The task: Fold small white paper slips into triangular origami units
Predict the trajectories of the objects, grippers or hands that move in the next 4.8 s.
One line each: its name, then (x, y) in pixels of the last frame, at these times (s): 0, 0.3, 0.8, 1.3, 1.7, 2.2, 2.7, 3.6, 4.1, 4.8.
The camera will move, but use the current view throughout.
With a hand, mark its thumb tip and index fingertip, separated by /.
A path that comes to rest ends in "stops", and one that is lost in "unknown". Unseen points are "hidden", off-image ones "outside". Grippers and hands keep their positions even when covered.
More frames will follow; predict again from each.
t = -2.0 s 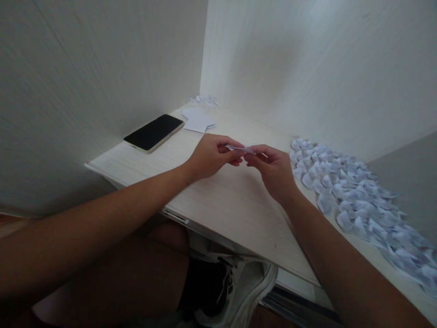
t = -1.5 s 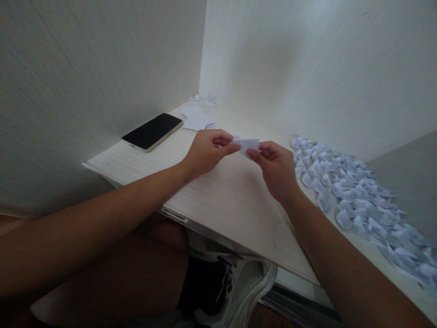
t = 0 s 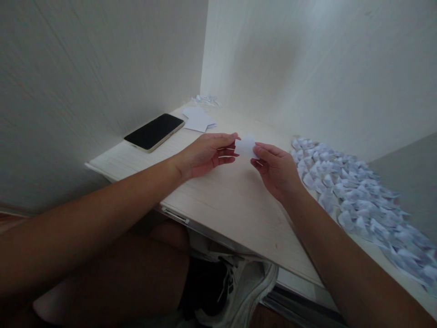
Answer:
small white folded paper: (245, 148) (246, 149) (248, 148) (246, 149) (246, 150) (252, 151) (252, 143) (250, 139) (251, 140) (244, 147)
left hand: (238, 136)/(238, 140) (242, 141)/(240, 149) (239, 144)/(235, 150) (239, 145)/(237, 150) (243, 147)/(237, 148) (243, 158)/(248, 150) (246, 146)/(243, 146) (247, 139)/(238, 141) (246, 139)/(236, 138) (245, 153)/(236, 139)
right hand: (252, 147)/(254, 145) (254, 146)/(257, 146) (262, 138)/(261, 148) (250, 147)/(253, 151) (250, 148)/(255, 152) (256, 148)/(260, 150) (262, 150)/(260, 144) (253, 142)/(255, 146) (252, 143)/(262, 142) (240, 153)/(250, 149)

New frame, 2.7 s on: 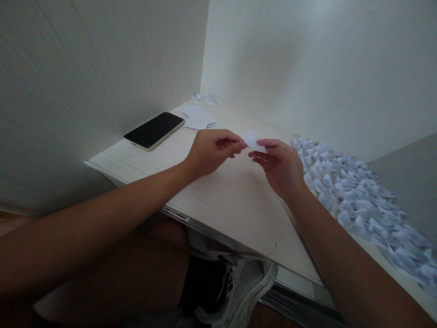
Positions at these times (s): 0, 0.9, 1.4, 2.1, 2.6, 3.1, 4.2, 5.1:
small white folded paper: (253, 142) (250, 138) (252, 139) (244, 147) (247, 144) (247, 145) (240, 152) (244, 151)
left hand: (247, 145)/(244, 145) (248, 138)/(239, 140) (246, 138)/(237, 137) (245, 152)/(237, 139) (238, 145)/(236, 134) (239, 140)/(237, 142) (236, 146)/(236, 138) (240, 145)/(238, 140)
right hand: (262, 150)/(260, 143) (253, 141)/(256, 145) (252, 142)/(262, 141) (241, 152)/(250, 149) (246, 147)/(252, 145) (248, 146)/(253, 148) (246, 155)/(247, 152) (247, 148)/(251, 148)

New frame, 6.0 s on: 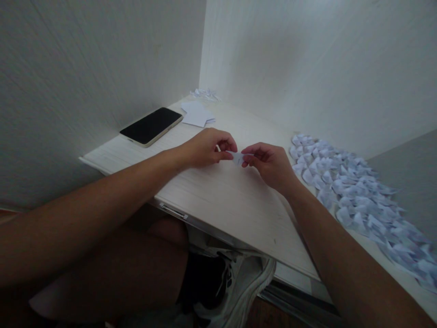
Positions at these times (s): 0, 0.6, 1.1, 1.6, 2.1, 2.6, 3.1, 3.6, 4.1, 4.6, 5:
small white folded paper: (238, 159) (235, 168) (233, 170) (234, 174) (241, 157) (252, 151) (251, 148) (254, 161) (258, 152) (253, 150) (249, 154)
left hand: (232, 158)/(234, 155) (230, 169)/(232, 167) (231, 166)/(228, 168) (232, 170)/(226, 171) (241, 153)/(229, 157) (253, 143)/(247, 151) (255, 138)/(249, 146) (262, 154)/(249, 160) (258, 148)/(253, 146) (255, 148)/(252, 149) (250, 153)/(244, 154)
right hand: (239, 156)/(241, 155) (237, 167)/(238, 169) (236, 171)/(244, 184) (240, 179)/(237, 184) (251, 158)/(247, 165) (255, 142)/(254, 151) (255, 143)/(255, 147) (256, 154)/(254, 159) (252, 146)/(255, 152) (251, 147)/(250, 149) (248, 152)/(248, 152)

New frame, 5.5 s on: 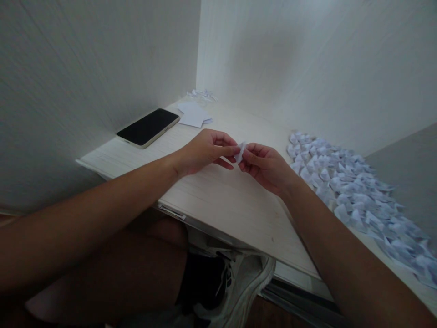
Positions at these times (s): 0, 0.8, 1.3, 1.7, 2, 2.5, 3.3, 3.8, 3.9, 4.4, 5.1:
small white folded paper: (240, 152) (249, 158) (243, 140) (242, 143) (240, 151) (238, 154) (239, 152) (239, 152) (238, 153) (242, 147) (242, 139)
left hand: (242, 149)/(238, 151) (253, 156)/(247, 151) (245, 141)/(237, 141) (242, 150)/(238, 138) (248, 150)/(240, 151) (250, 152)/(236, 154) (241, 144)/(238, 155) (239, 145)/(233, 154) (238, 145)/(233, 154) (241, 143)/(237, 148) (244, 142)/(234, 139)
right hand: (241, 151)/(243, 156) (248, 149)/(247, 152) (246, 140)/(241, 147) (237, 145)/(241, 152) (236, 148)/(244, 157) (239, 146)/(244, 152) (235, 150)/(243, 159) (233, 152)/(240, 162) (235, 151)/(240, 160) (242, 143)/(242, 151) (249, 140)/(242, 146)

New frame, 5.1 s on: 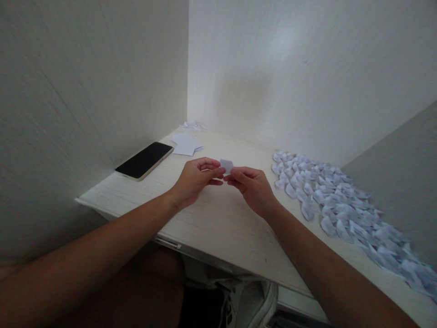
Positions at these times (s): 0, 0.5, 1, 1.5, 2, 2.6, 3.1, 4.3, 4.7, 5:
small white folded paper: (227, 167) (230, 171) (229, 185) (226, 185) (229, 181) (228, 175) (232, 170) (229, 175) stops
left hand: (229, 169)/(220, 166) (231, 172)/(225, 170) (229, 181)/(228, 179) (227, 182)/(224, 181) (231, 181)/(226, 179) (229, 173)/(226, 170) (228, 169)/(228, 160) (228, 173)/(225, 168) (229, 176)/(225, 175) (231, 176)/(227, 173)
right hand: (231, 168)/(228, 172) (233, 171)/(229, 167) (231, 182)/(233, 180) (230, 184)/(231, 182) (229, 181)/(232, 181) (229, 174)/(232, 174) (237, 168)/(235, 171) (230, 178)/(232, 176) (230, 176)/(230, 175) (229, 174)/(230, 175)

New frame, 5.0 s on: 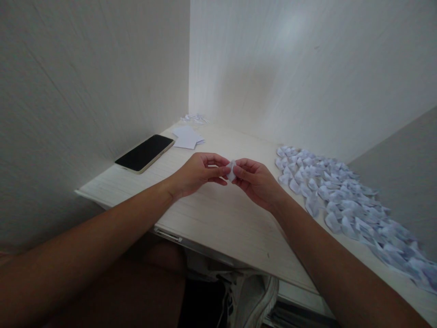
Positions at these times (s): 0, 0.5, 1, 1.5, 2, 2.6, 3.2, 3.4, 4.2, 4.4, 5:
small white folded paper: (231, 170) (231, 169) (230, 173) (231, 167) (233, 166) (231, 161) (230, 158) (232, 159) (231, 168) (232, 171) (232, 167)
left hand: (234, 169)/(230, 167) (232, 170)/(228, 166) (230, 175)/(229, 168) (232, 168)/(227, 164) (234, 166)/(230, 162) (233, 167)/(228, 158) (230, 161)/(226, 156) (231, 159)/(232, 157) (231, 164)/(229, 165) (231, 166)/(232, 168) (230, 167)/(228, 162)
right hand: (233, 167)/(233, 168) (233, 171)/(234, 168) (234, 174)/(234, 172) (231, 167)/(233, 164) (233, 168)/(233, 158) (231, 167)/(230, 160) (230, 166)/(232, 155) (233, 165)/(232, 155) (235, 167)/(236, 170) (236, 167)/(233, 166) (237, 166)/(235, 164)

